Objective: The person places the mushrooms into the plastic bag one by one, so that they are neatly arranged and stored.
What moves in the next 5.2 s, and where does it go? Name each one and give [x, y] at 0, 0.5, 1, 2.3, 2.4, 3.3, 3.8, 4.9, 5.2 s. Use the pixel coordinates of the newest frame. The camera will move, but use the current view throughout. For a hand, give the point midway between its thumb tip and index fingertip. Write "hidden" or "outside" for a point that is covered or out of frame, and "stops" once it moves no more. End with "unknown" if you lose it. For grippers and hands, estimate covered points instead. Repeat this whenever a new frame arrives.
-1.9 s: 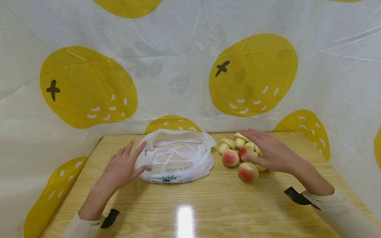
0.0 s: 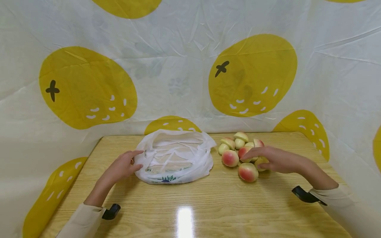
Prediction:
red-tipped cream mushroom: [248, 173] [248, 173] [247, 173] [248, 177] [248, 177] [247, 174] [245, 166] [232, 153] [228, 149]
right hand: [253, 166] [251, 170] [252, 173] [251, 175] [251, 175] [248, 175] [245, 166] [233, 152] [229, 149]

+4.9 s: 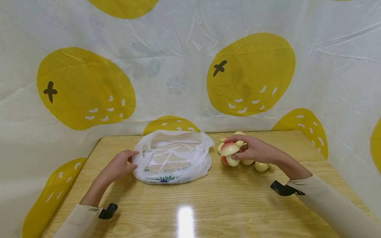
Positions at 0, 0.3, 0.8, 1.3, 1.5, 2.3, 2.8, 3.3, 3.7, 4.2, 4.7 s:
red-tipped cream mushroom: [230, 152] [227, 149] [215, 146] [201, 143] [197, 142] [182, 141] [171, 140] [164, 141] [160, 143] stops
right hand: [232, 151] [228, 148] [216, 145] [203, 142] [198, 142] [183, 140] [172, 139] [164, 140] [161, 141] [159, 143] [164, 141]

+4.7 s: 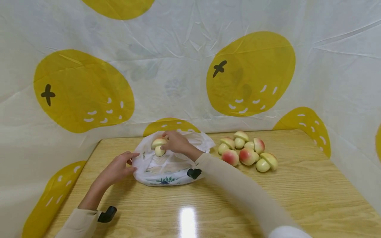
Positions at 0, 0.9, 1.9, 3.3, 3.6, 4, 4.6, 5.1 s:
right hand: [164, 143] [186, 141] [212, 150] [238, 158] [238, 157] [237, 157] [232, 159] [230, 162]

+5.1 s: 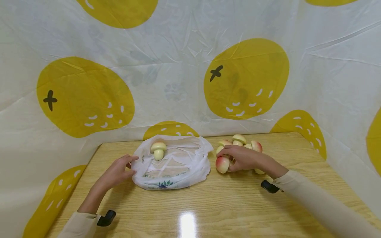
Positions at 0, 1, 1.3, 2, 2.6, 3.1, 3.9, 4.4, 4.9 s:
red-tipped cream mushroom: [223, 164] [224, 162] [222, 158] [209, 152] [200, 145] [193, 143] [182, 143] [177, 144] [176, 146]
right hand: [228, 164] [227, 161] [225, 157] [212, 152] [202, 146] [194, 143] [183, 141] [179, 142] [178, 144]

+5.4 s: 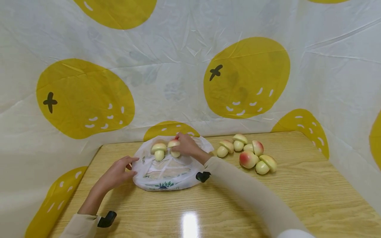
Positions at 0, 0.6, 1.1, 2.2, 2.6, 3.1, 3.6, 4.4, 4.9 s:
right hand: [177, 145] [176, 145] [180, 143] [209, 137] [219, 138] [229, 143] [226, 145] [222, 149] [222, 148]

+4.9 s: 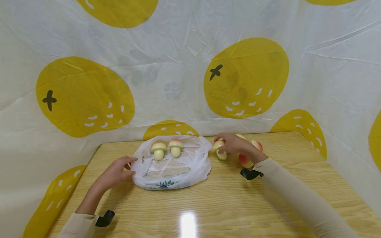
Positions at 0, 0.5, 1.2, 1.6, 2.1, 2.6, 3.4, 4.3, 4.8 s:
red-tipped cream mushroom: [220, 149] [217, 139] [195, 138] [191, 140] [189, 143] stops
right hand: [221, 148] [217, 139] [195, 136] [191, 139] [190, 141] [189, 142] [190, 142] [212, 136] [226, 134]

